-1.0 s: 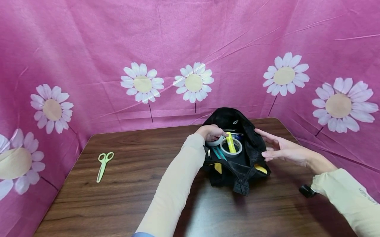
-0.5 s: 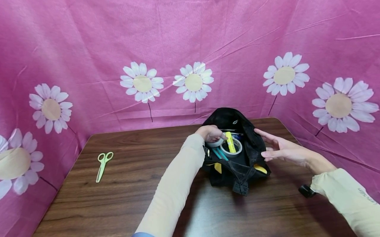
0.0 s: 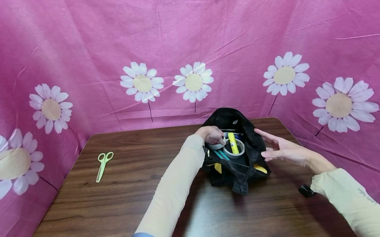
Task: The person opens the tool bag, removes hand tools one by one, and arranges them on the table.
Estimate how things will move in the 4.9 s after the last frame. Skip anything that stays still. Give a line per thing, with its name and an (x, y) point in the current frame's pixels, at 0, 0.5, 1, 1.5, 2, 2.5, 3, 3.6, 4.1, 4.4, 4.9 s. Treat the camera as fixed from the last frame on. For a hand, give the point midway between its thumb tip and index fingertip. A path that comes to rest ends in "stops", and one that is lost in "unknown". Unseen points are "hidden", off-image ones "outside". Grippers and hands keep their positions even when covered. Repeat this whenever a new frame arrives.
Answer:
white tape roll with yellow core: (216, 142) (217, 142) (222, 137) (226, 135) (230, 133) (234, 128) (235, 123) (219, 117) (179, 117) (152, 122) (130, 148)
left hand: (230, 142) (230, 139) (234, 133) (239, 130) (235, 126) (240, 124) (242, 116) (224, 108) (180, 109) (152, 116) (129, 143)

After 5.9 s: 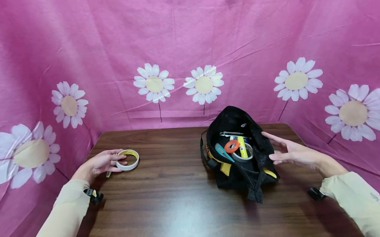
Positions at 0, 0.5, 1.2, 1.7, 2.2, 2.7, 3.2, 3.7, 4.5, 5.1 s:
left hand: (125, 156) (122, 155) (117, 155) (117, 154) (119, 142) (138, 127) (159, 111) (190, 101) (253, 91) (274, 88)

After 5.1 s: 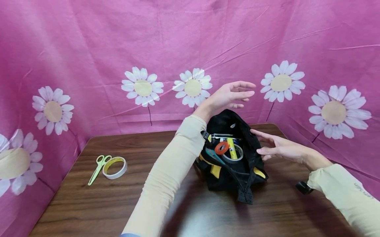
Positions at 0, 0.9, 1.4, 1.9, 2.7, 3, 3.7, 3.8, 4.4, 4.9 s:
orange tape roll: (222, 148) (222, 148) (222, 148) (222, 148) (221, 147) (221, 147) (221, 148) (221, 149) (228, 154) (229, 153)
left hand: (258, 90) (250, 113) (243, 127) (237, 134) (233, 142) (232, 143) (232, 147) stops

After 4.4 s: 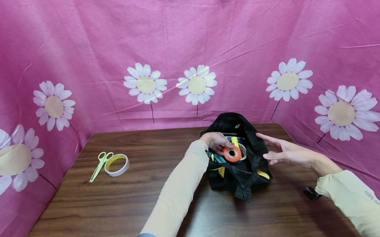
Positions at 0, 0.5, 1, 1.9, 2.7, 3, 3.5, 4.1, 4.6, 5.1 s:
orange tape roll: (232, 153) (233, 152) (235, 151) (237, 138) (231, 122) (219, 117) (180, 125) (154, 153) (138, 162) (140, 162)
left hand: (238, 149) (238, 148) (240, 146) (242, 134) (235, 115) (221, 111) (183, 117) (158, 147) (144, 156) (144, 156)

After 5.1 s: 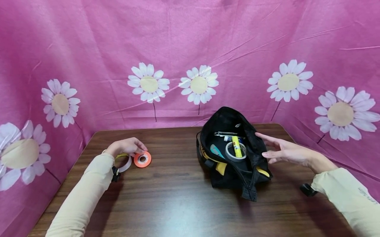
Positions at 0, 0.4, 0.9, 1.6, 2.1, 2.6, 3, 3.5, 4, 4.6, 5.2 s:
left hand: (147, 154) (148, 153) (150, 152) (160, 144) (182, 126) (221, 107) (242, 96) (253, 97) (246, 110) (242, 126) (237, 132)

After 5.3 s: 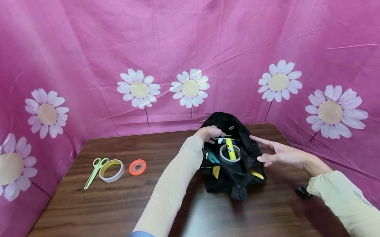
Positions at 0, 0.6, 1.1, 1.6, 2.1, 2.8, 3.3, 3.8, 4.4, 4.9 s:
silver and black utility knife: (223, 136) (223, 136) (223, 136) (222, 138) (222, 143) (222, 142) (220, 141) (218, 127) (172, 124) (159, 152)
left hand: (229, 135) (228, 133) (227, 133) (224, 141) (226, 147) (225, 146) (224, 131) (223, 109) (182, 104) (167, 137)

